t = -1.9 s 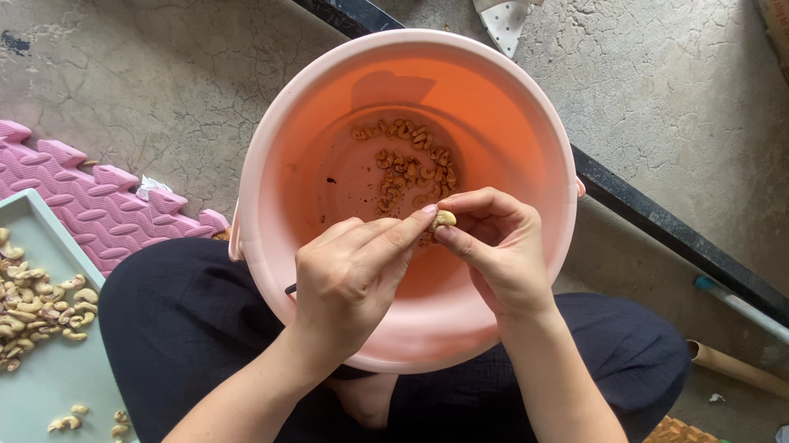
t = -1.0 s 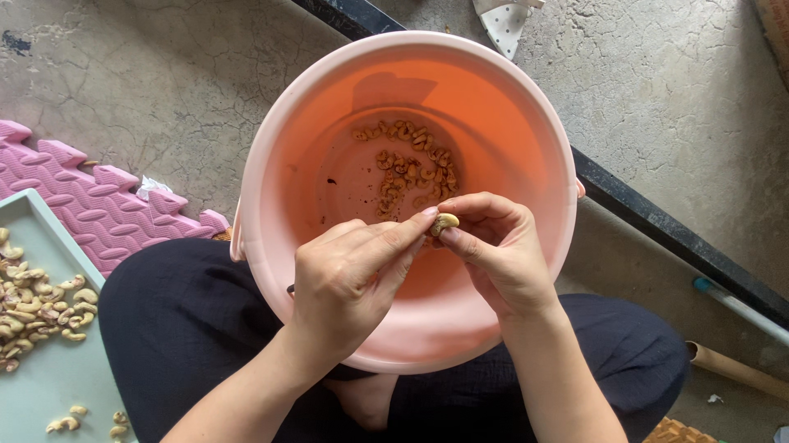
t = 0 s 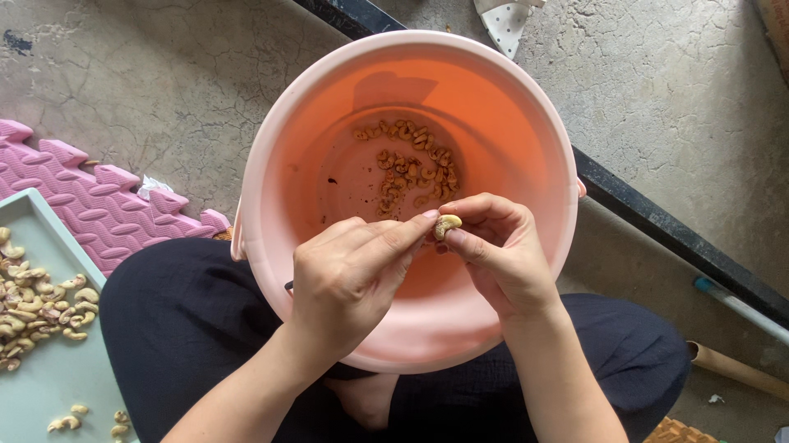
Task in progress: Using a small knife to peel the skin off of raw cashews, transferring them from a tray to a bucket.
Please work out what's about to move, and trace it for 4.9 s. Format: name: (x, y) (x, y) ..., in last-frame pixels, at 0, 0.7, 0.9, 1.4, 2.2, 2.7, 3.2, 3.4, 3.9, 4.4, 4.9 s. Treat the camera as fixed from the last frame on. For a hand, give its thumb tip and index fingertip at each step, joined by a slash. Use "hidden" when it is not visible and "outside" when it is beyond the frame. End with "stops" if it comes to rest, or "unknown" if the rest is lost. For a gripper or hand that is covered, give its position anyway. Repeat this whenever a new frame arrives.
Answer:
left hand: (415, 240)/(430, 214) (415, 239)/(430, 211) (414, 236)/(428, 210) (412, 227)/(411, 221) (413, 237)/(434, 208) stops
right hand: (449, 238)/(448, 213) (449, 237)/(453, 215) (449, 240)/(455, 219) (451, 233)/(437, 197) (453, 242)/(453, 204) (454, 246)/(462, 214) (454, 245)/(460, 213) (453, 244)/(458, 214) (453, 242)/(455, 207) (452, 242)/(460, 211) (452, 246)/(456, 214)

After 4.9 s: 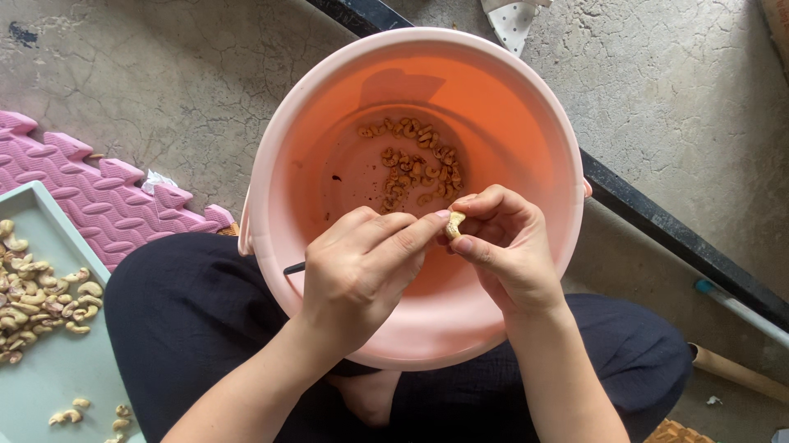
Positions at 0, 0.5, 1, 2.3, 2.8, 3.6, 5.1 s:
left hand: (421, 234)/(442, 210) (424, 235)/(445, 208) (423, 234)/(438, 212) (412, 230)/(421, 202) (424, 239)/(439, 210) (427, 246)/(448, 218) (427, 246)/(442, 219)
right hand: (457, 245)/(462, 213) (456, 243)/(465, 211) (455, 245)/(460, 210) (461, 233)/(464, 209) (452, 242)/(444, 202) (450, 244)/(455, 213) (450, 248)/(459, 221)

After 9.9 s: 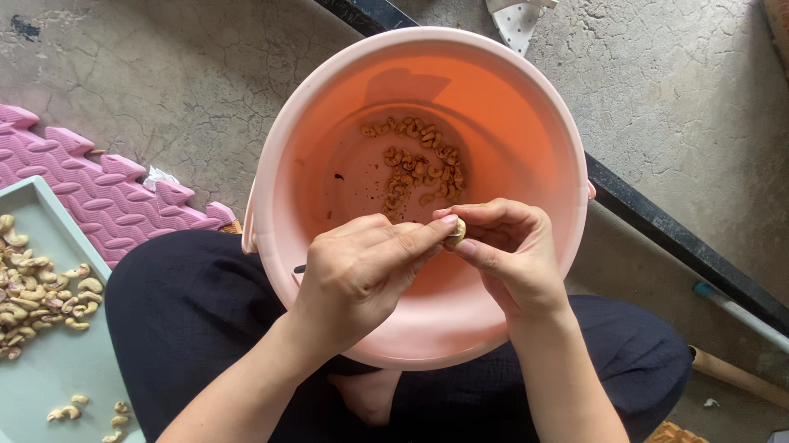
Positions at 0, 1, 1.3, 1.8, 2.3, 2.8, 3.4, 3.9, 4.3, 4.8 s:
small black-handled knife: (371, 251) (373, 251) (373, 252) (375, 255) (380, 259) (379, 256) (382, 251) (383, 246) (383, 248) (390, 245)
pale raw cashew: (456, 230) (455, 232) (454, 230) (454, 229) (446, 237) (447, 235) (452, 227) (455, 223) (464, 206) (462, 210)
left hand: (427, 245)/(448, 223) (431, 245)/(447, 222) (432, 245)/(445, 218) (432, 246)/(443, 214) (429, 253)/(440, 218) (431, 250)/(444, 220) (436, 244)/(451, 213) (439, 238)/(454, 208) (436, 239)/(454, 207) (443, 238)/(449, 215)
right hand: (457, 248)/(460, 216) (457, 247)/(457, 215) (455, 249)/(460, 216) (457, 247)/(457, 211) (451, 253)/(448, 217) (455, 249)/(441, 216) (458, 241)/(446, 208) (465, 236)/(449, 202) (484, 208)/(464, 194) (478, 205)/(448, 205)

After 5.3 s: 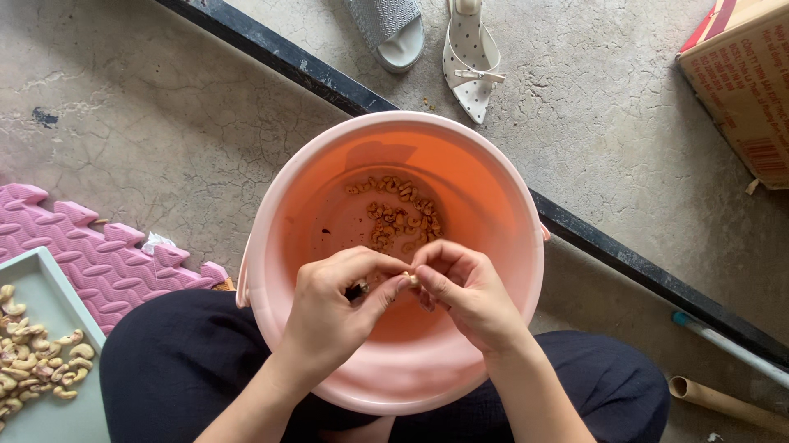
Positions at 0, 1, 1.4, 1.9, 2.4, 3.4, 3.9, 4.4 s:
small black-handled knife: (353, 292) (340, 288) (335, 282) (345, 274) (374, 296) (369, 306) stops
pale raw cashew: (412, 281) (402, 277) (401, 274) (418, 272) (431, 278) stops
left hand: (407, 277)/(407, 272) (396, 279)/(382, 291) (398, 277)/(381, 287) (361, 256)/(386, 241) (396, 293)/(403, 248) (405, 297)/(418, 265) stops
right hand: (418, 270)/(415, 272) (422, 256)/(438, 210) (435, 258)/(429, 240) (418, 285)/(422, 255) (442, 293)/(427, 260) (438, 294)/(434, 268) (435, 296)/(438, 272) (433, 297)/(439, 273)

